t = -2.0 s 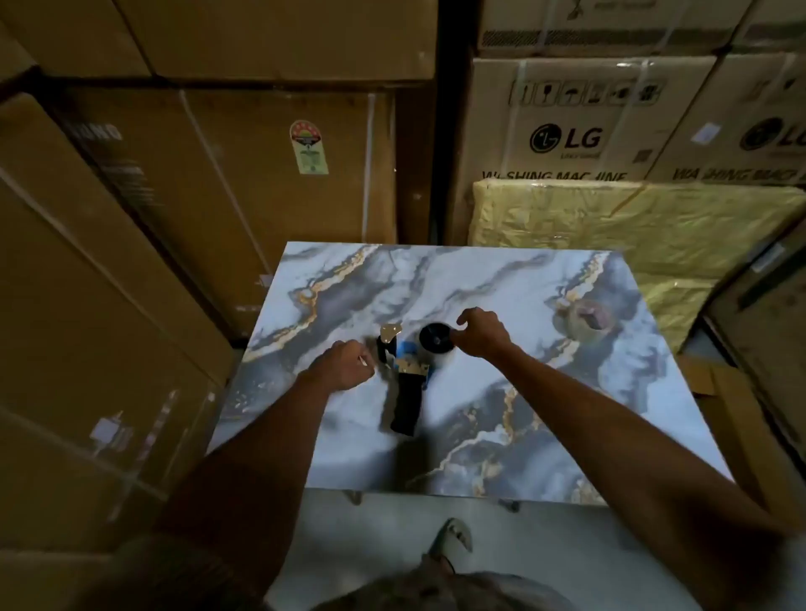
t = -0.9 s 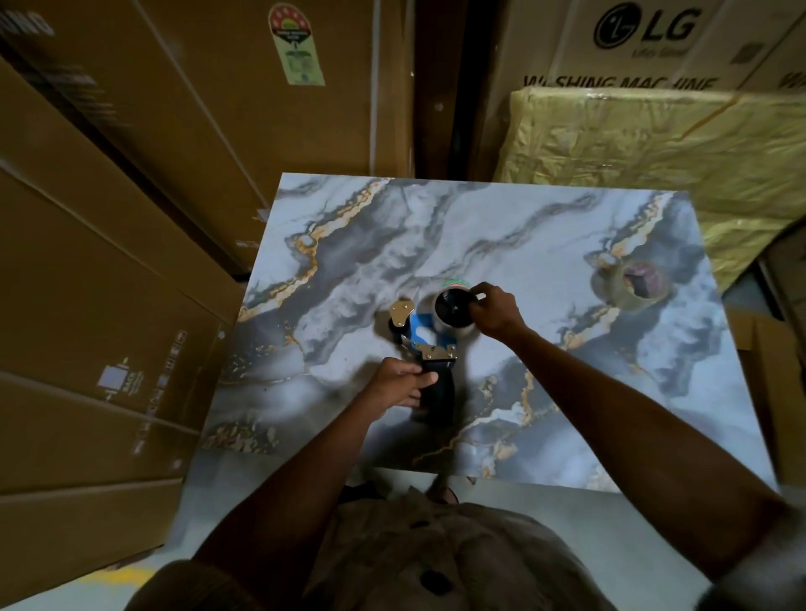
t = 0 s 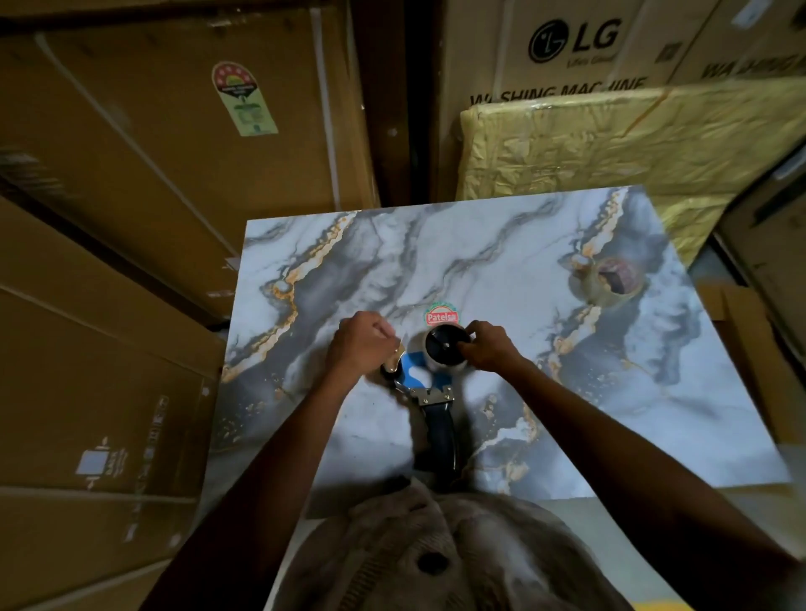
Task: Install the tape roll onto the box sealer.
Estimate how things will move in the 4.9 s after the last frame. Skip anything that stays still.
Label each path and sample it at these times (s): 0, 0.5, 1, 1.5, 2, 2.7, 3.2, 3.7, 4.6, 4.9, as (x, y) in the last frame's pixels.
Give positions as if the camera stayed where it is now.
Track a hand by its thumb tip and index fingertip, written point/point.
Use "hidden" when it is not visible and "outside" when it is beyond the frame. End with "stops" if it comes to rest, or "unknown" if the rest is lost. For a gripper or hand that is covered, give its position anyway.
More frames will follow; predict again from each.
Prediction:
left hand: (394, 345)/(392, 340) (436, 339)/(435, 329) (437, 344)/(424, 345) (440, 345)/(425, 348) (444, 342)/(426, 338) (442, 342)/(421, 332) (441, 342)/(422, 332) (445, 342)/(419, 331) (444, 343)/(424, 338) (443, 346)/(438, 324)
right hand: (459, 346)/(469, 336) (466, 349)/(467, 347) (454, 344)/(461, 342) (457, 342)/(457, 352) (461, 343)/(463, 344) (455, 344)/(459, 350) (455, 344)/(466, 351) (462, 350)/(471, 352) (461, 349)/(472, 348) (450, 341)/(463, 337)

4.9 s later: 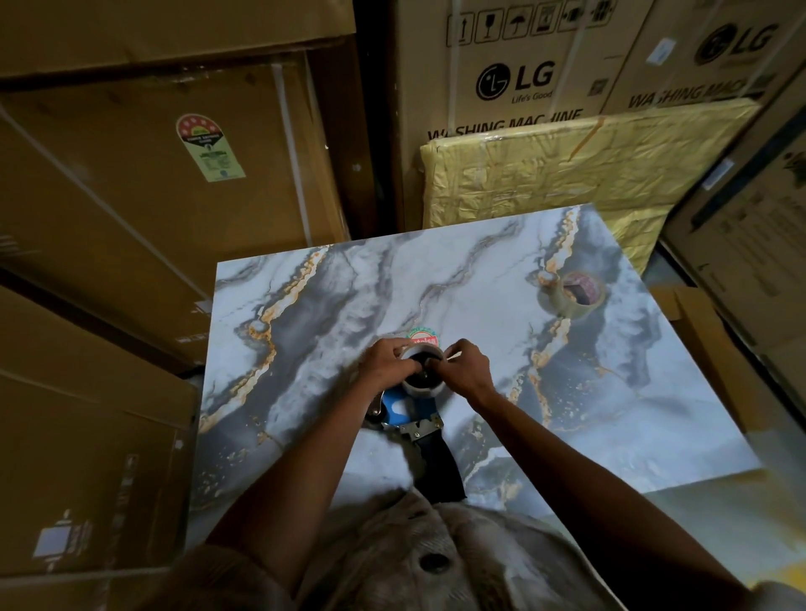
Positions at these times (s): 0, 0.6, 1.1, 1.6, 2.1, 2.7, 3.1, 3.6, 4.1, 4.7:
empty cardboard tape core: (422, 369) (421, 369) (423, 368) (418, 374) (426, 371) (426, 373) (426, 378) (460, 321) (471, 359) (625, 404)
left hand: (426, 372)/(418, 350) (415, 399)/(408, 371) (403, 391)/(398, 371) (405, 398)/(397, 380) (411, 396)/(401, 378) (402, 400)/(398, 384) (405, 401)/(398, 385) (419, 406)/(411, 378) (412, 409)/(416, 370) (457, 399)/(455, 370)
right hand: (432, 366)/(444, 361) (406, 401)/(431, 349) (411, 396)/(440, 352) (402, 396)/(433, 361) (411, 398)/(442, 357) (411, 400)/(437, 355) (412, 403)/(432, 360) (447, 342)/(474, 307) (455, 386)/(478, 339) (601, 418)/(636, 389)

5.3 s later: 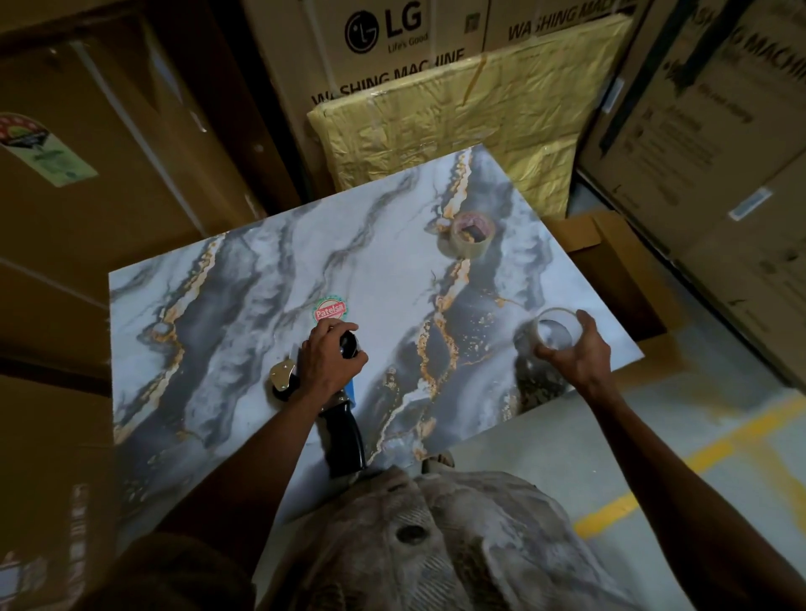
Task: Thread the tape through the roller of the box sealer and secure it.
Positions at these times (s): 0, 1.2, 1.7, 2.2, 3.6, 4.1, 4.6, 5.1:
blue and black tape gun: (331, 396) (327, 395) (321, 399) (318, 378) (307, 328) (305, 320) stops
left hand: (359, 356)/(357, 333) (313, 361)/(312, 343) (278, 379)/(281, 367) (261, 365)/(257, 355) (270, 324)/(290, 332) (268, 322)/(282, 325) (267, 325)/(281, 328) (280, 332)/(291, 335)
right hand: (534, 347)/(577, 316) (325, 431)/(359, 434) (322, 439)/(314, 445) (316, 409)/(321, 424) (303, 360)/(304, 368) (302, 352)/(303, 364) (301, 350)/(303, 361) (307, 352)/(309, 362)

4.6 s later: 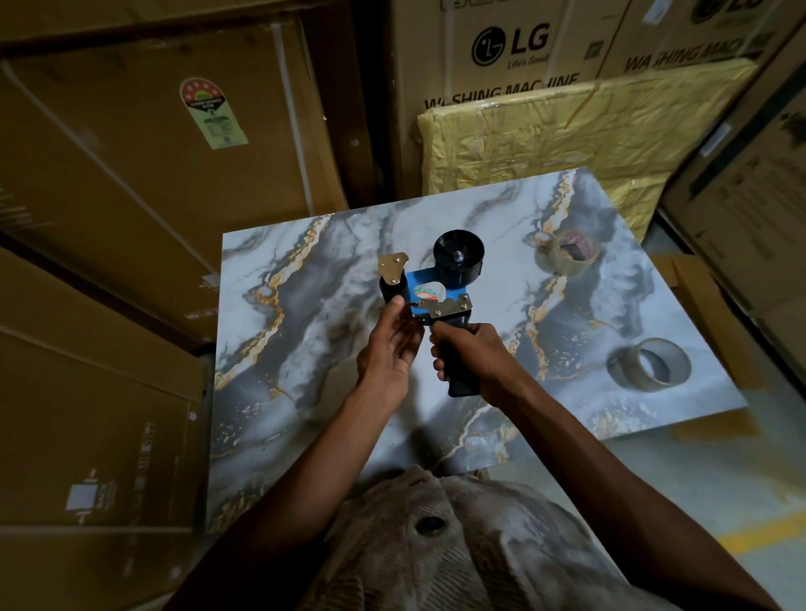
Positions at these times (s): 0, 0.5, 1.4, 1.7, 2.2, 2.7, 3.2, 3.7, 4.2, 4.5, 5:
blue and black tape gun: (440, 302) (443, 305) (451, 309) (454, 318) (454, 332) (458, 343) stops
roll of clear packing tape: (572, 252) (572, 252) (572, 252) (572, 252) (572, 252) (572, 252) (576, 249) (560, 254) (515, 281) (500, 288) (490, 299)
left hand: (405, 301)/(409, 307) (412, 311)/(417, 316) (399, 313)/(405, 327) (396, 332)/(400, 332) (413, 330)/(415, 330) (455, 318)/(458, 317) (486, 306)/(491, 305) (485, 295)/(491, 293) (511, 254)/(498, 244) (498, 263)/(500, 268) (486, 268)/(493, 286)
right hand: (432, 330)/(432, 341) (436, 334)/(435, 343) (440, 336)/(440, 344) (444, 350)/(447, 356) (447, 358)/(452, 369) (492, 326)/(499, 350) (563, 266)/(571, 249) (568, 255)/(569, 253) (531, 262)/(523, 282) (515, 263)/(521, 282) (505, 315)/(492, 302)

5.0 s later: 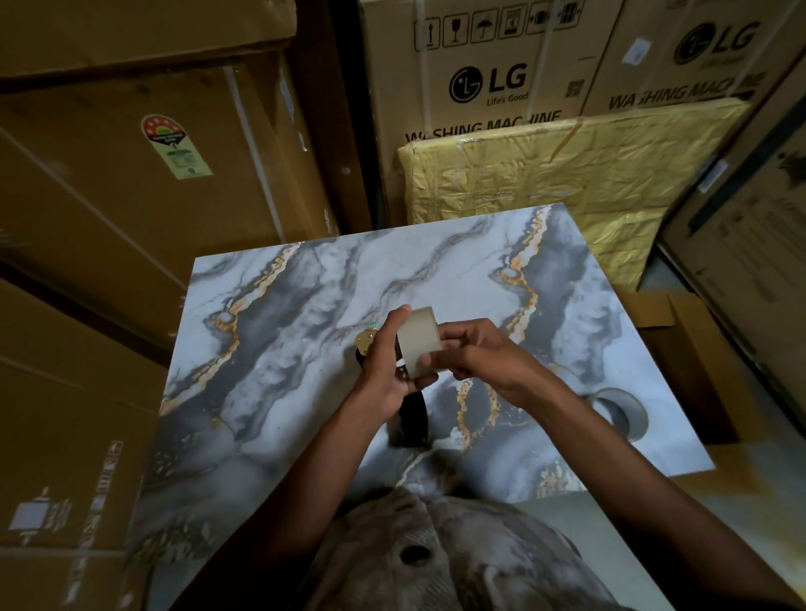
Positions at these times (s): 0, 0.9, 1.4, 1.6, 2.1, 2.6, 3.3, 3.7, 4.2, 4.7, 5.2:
roll of clear packing tape: (418, 341) (420, 344) (420, 338) (421, 341) (418, 342) (414, 342) (421, 354) (424, 361) (419, 366) (420, 364) (422, 344)
left hand: (412, 310)/(429, 327) (423, 333)/(416, 312) (417, 337)/(423, 322) (423, 351)/(417, 316) (422, 354)/(410, 316) (416, 346)/(413, 322) (427, 370)/(418, 324) (433, 377)/(421, 331) (429, 382)/(417, 334) (399, 362)/(399, 356) (392, 356)/(397, 358)
right hand: (423, 361)/(414, 346) (436, 334)/(443, 355) (440, 331)/(442, 355) (437, 325)/(447, 356) (441, 335)/(429, 322) (437, 344)/(429, 331) (435, 343)/(433, 357) (438, 330)/(431, 356) (432, 320)/(424, 360) (417, 375)/(416, 353) (421, 375)/(409, 316)

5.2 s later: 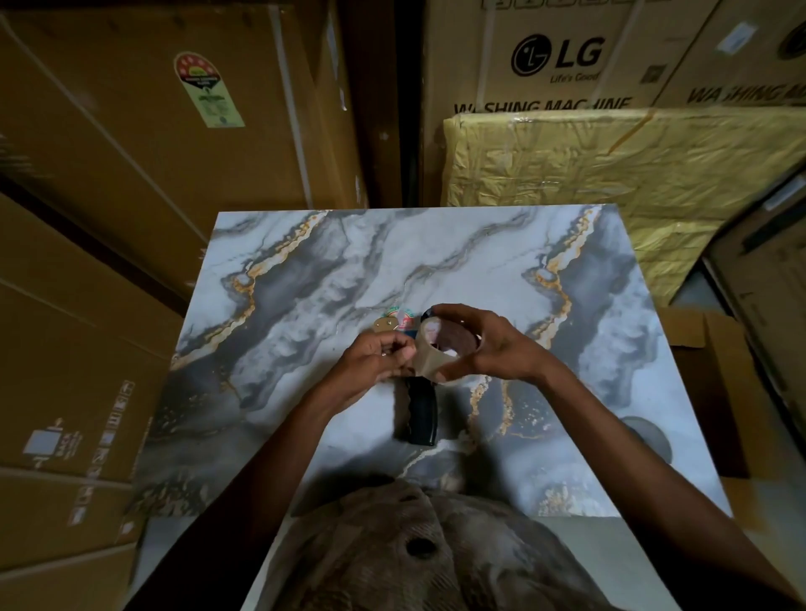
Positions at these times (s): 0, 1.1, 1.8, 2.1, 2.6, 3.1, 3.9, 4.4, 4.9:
roll of clear packing tape: (445, 346) (440, 318) (443, 320) (440, 322) (441, 323) (441, 327) (440, 326) (433, 328) (428, 327)
left hand: (411, 354)/(416, 356) (440, 345)/(427, 296) (441, 343)/(431, 295) (433, 351)/(425, 302) (436, 349)/(428, 301) (438, 351)/(430, 304) (413, 344)/(410, 340) (397, 343)/(399, 346) (385, 351)/(391, 353)
right hand: (439, 379)/(434, 313) (450, 342)/(446, 292) (454, 345)/(455, 296) (447, 344)/(446, 303) (449, 345)/(450, 306) (449, 354)/(452, 306) (413, 402)/(430, 384) (405, 385)/(430, 375) (406, 386)/(433, 379)

